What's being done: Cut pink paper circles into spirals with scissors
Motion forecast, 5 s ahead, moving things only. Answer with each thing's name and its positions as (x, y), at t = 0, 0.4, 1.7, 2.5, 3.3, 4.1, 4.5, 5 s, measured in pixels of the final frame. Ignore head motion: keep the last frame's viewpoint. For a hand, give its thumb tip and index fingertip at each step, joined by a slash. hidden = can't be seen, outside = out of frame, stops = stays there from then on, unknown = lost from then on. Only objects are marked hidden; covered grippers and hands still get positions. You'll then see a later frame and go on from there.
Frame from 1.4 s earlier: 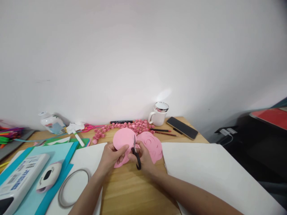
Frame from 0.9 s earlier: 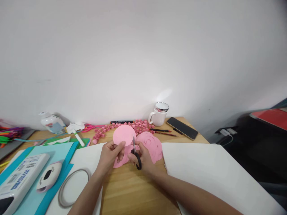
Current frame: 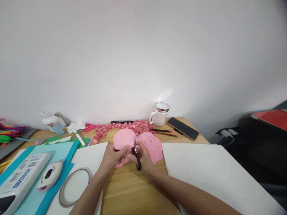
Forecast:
left hand: (130, 146)/(123, 158) (130, 146)/(123, 156) (129, 146)/(122, 158) (129, 146)/(123, 153) (128, 143)/(122, 152) (129, 144)/(123, 153) (129, 145)/(122, 153) (127, 142)/(124, 148)

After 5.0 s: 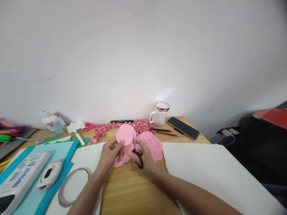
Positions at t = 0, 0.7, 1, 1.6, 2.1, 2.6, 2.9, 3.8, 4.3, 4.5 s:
left hand: (127, 141)/(124, 148) (129, 144)/(122, 154) (128, 144)/(121, 153) (127, 143)/(121, 152) (128, 144)/(121, 153) (125, 141)/(121, 148) (129, 145)/(123, 153) stops

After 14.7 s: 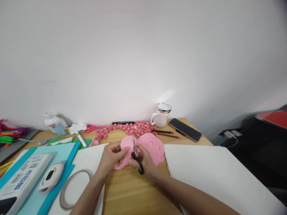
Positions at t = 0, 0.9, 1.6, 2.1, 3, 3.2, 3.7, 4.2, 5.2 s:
left hand: (131, 149)/(124, 156) (131, 145)/(128, 150) (132, 147)/(126, 155) (128, 146)/(126, 152) (130, 148)/(126, 154) (129, 147)/(125, 154) (129, 147)/(123, 154) (129, 145)/(125, 152) (132, 148)/(125, 155)
right hand: (126, 164)/(131, 150) (126, 163)/(129, 149) (125, 165)/(129, 150) (126, 164)/(129, 149) (125, 166)/(130, 156) (125, 165)/(128, 156) (127, 164)/(128, 156) (126, 163)/(128, 157) (127, 163)/(127, 154)

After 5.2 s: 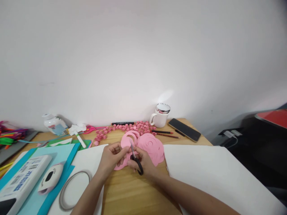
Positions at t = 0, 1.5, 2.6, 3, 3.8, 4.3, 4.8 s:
black-handled scissors: (135, 159) (135, 159) (135, 158) (134, 159) (135, 159) (134, 159) (148, 147)
pink paper circle: (128, 143) (128, 143) (129, 143) (128, 143) (129, 144) (128, 144) (126, 152)
left hand: (131, 148)/(124, 156) (130, 148)/(126, 156) (130, 146)/(128, 154) (127, 144)/(125, 151) (129, 147)/(127, 153) (128, 146)/(125, 151) (125, 177)/(125, 174)
right hand: (126, 163)/(127, 154) (125, 165)/(128, 159) (125, 167)/(128, 157) (125, 166)/(128, 159) (124, 167)/(128, 158) (125, 166)/(128, 160) (139, 144)/(142, 147)

